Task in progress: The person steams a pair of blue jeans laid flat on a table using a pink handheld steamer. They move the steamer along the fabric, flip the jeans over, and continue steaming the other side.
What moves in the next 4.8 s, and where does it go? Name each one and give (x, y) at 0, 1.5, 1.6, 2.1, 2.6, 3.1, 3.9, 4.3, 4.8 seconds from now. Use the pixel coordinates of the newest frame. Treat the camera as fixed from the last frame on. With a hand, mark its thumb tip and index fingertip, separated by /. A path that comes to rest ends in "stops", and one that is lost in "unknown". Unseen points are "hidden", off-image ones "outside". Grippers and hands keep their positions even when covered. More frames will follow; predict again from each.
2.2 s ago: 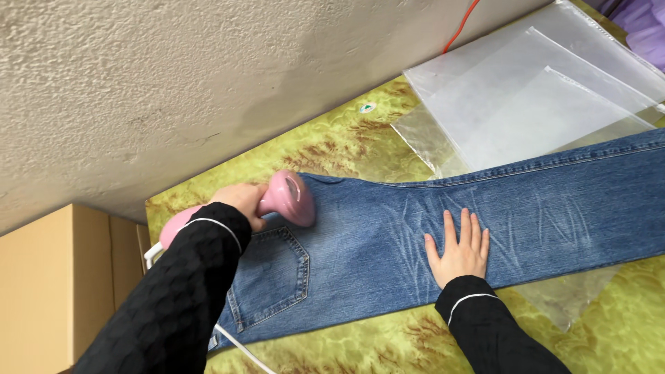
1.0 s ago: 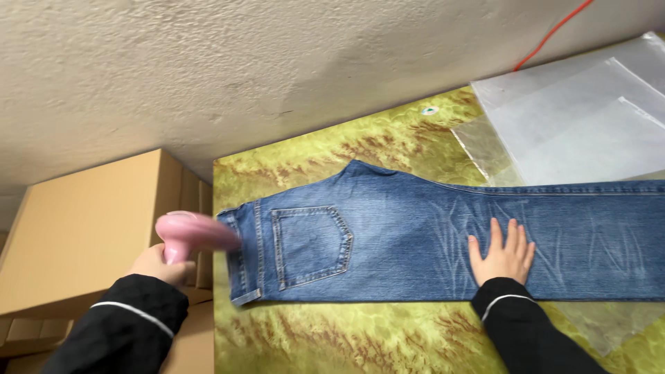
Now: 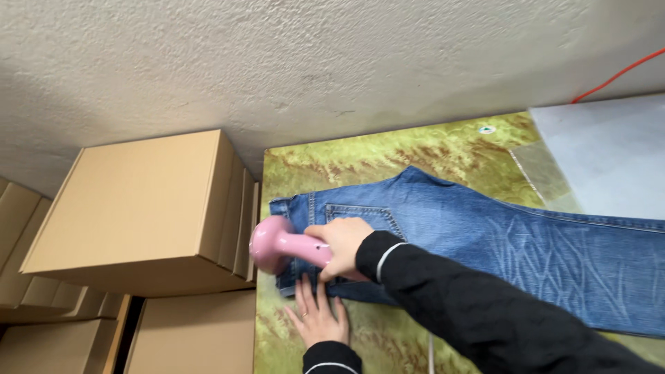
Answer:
pink handheld steamer: (296, 246) outside outside outside outside outside outside outside (537, 230)
left hand: (334, 302)/(316, 281) (506, 306)/(490, 274) (533, 309)/(519, 276) (530, 307)/(517, 275) (579, 298)/(541, 279) outside outside outside (554, 248)/(539, 238)
right hand: (323, 283)/(305, 241) outside outside outside outside outside outside outside outside

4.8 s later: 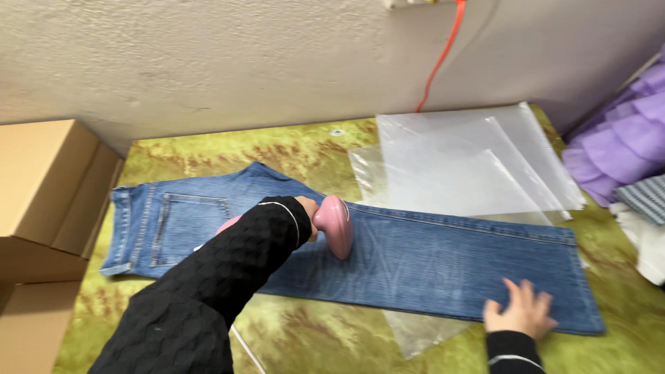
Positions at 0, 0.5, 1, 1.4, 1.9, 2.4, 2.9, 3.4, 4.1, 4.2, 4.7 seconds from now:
pink handheld steamer: (323, 220) (249, 216) (144, 211) (85, 233) (58, 257) (125, 254) (207, 267) (293, 276) (489, 297) (515, 300) (637, 325)
left hand: (330, 236)/(328, 227) (230, 234)/(232, 224) (132, 235)/(133, 227) (80, 266)/(77, 258) (72, 236)/(74, 244) (140, 277)/(147, 270) (167, 297)/(149, 270) (200, 289)/(180, 265) (347, 302)/(335, 274) (345, 302)/(334, 275) (341, 300)/(332, 271)
right hand: (489, 306)/(499, 283) (332, 268)/(349, 244) (335, 270)/(349, 246) (335, 270)/(350, 246) (143, 303)/(170, 253) (131, 302)/(158, 256) (226, 309)/(229, 268) (318, 319)/(312, 273) (535, 354)/(502, 299) (567, 358)/(534, 301) outside/(663, 326)

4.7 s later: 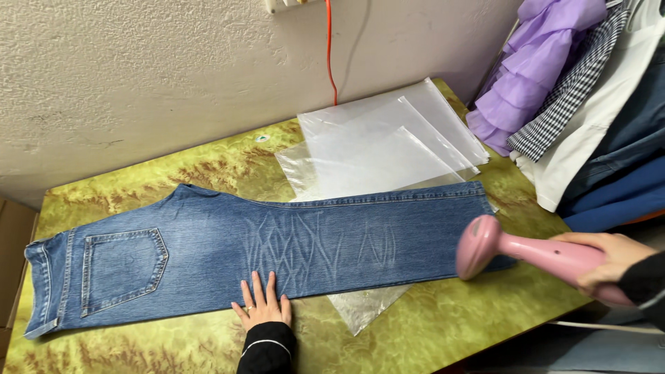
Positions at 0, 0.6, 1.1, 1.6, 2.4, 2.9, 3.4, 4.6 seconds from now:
pink handheld steamer: (528, 250) (525, 236) (495, 229) (460, 239) (268, 269) (144, 303) (16, 348) outside
left hand: (281, 298)/(267, 273) (449, 244)/(432, 243) (485, 256)/(474, 232) (439, 255)/(444, 238) (271, 290)/(281, 265) (169, 322)/(178, 300) (57, 364)/(72, 336) outside
right hand: (583, 292)/(547, 246) (518, 279)/(539, 251) (501, 277)/(515, 266) (478, 286)/(486, 260) (338, 291)/(339, 265) (322, 285)/(329, 261) stops

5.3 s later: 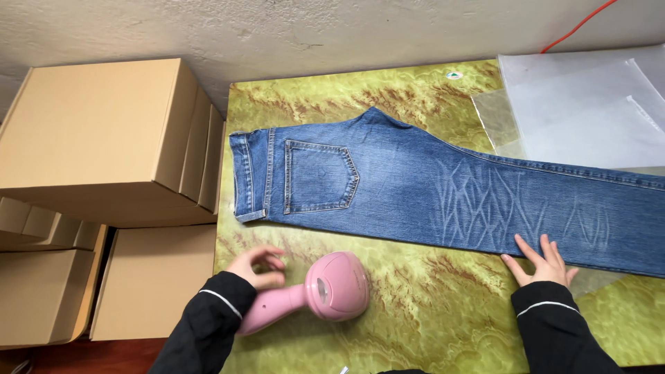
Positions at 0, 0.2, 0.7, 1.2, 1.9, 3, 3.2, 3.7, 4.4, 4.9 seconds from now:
blue jeans: (452, 199) (452, 199) (448, 181) (420, 129) (395, 154) (432, 204) (442, 215) (478, 220) (496, 207) (452, 214)
left hand: (281, 283)/(279, 256) (272, 244)/(262, 215) (249, 190)/(244, 180) (250, 41)/(243, 26) (261, 160)/(252, 165) (226, 158)/(218, 160) (304, 161)/(292, 147) (388, 174)/(379, 142) (365, 170)/(355, 147) (333, 158)/(340, 151)
right hand: (499, 260)/(512, 239) (504, 257)/(511, 244) (567, 214)/(559, 204) (560, 15)/outside (381, 134)/(382, 140) (415, 154)/(412, 137) (444, 179)/(443, 158) (564, 190)/(575, 168) outside outside

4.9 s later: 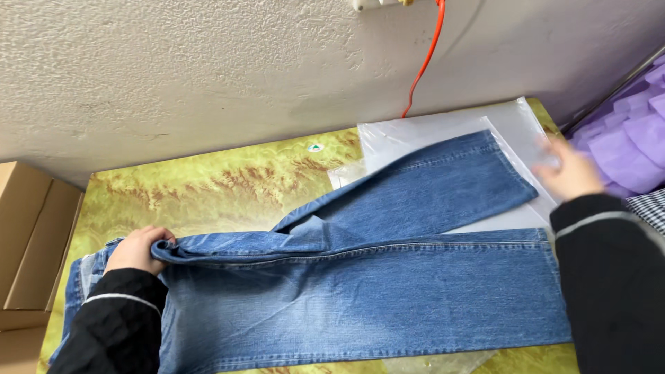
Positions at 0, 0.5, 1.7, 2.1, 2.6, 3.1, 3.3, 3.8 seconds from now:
blue jeans: (327, 291) (325, 295) (318, 284) (334, 277) (329, 270) (327, 266) (325, 263) (321, 274)
left hand: (162, 258)/(171, 249) (156, 259)/(165, 256) (132, 287)/(127, 266) (193, 208)/(182, 198) (160, 303)/(170, 317) (138, 278)/(139, 299) (135, 267)/(124, 294) (148, 281)/(138, 308)
right hand: (537, 169)/(535, 145) (515, 225)/(514, 221) (610, 178)/(615, 158) (605, 217)/(639, 175) (590, 309)/(597, 321) (589, 286)/(606, 286) (618, 265)/(618, 256) (581, 288)/(616, 274)

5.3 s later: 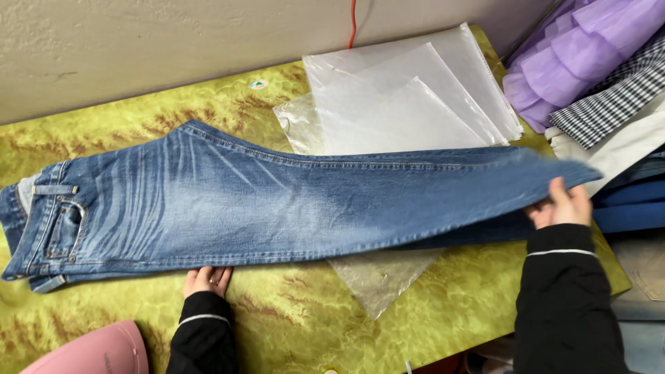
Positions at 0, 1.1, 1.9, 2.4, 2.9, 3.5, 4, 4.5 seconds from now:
pink handheld steamer: (91, 355) (91, 355) (91, 355) (91, 355) (91, 355) (91, 355) (91, 355) outside
blue jeans: (296, 206) (303, 201) (315, 201) (324, 207) (313, 201) stops
left hand: (210, 267)/(203, 269) (199, 238)/(199, 254) (100, 225)/(90, 255) (105, 246)/(98, 266) (187, 261)/(128, 260) (112, 329)/(118, 312) outside outside
right hand: (549, 182)/(557, 167) (519, 218)/(536, 204) unknown

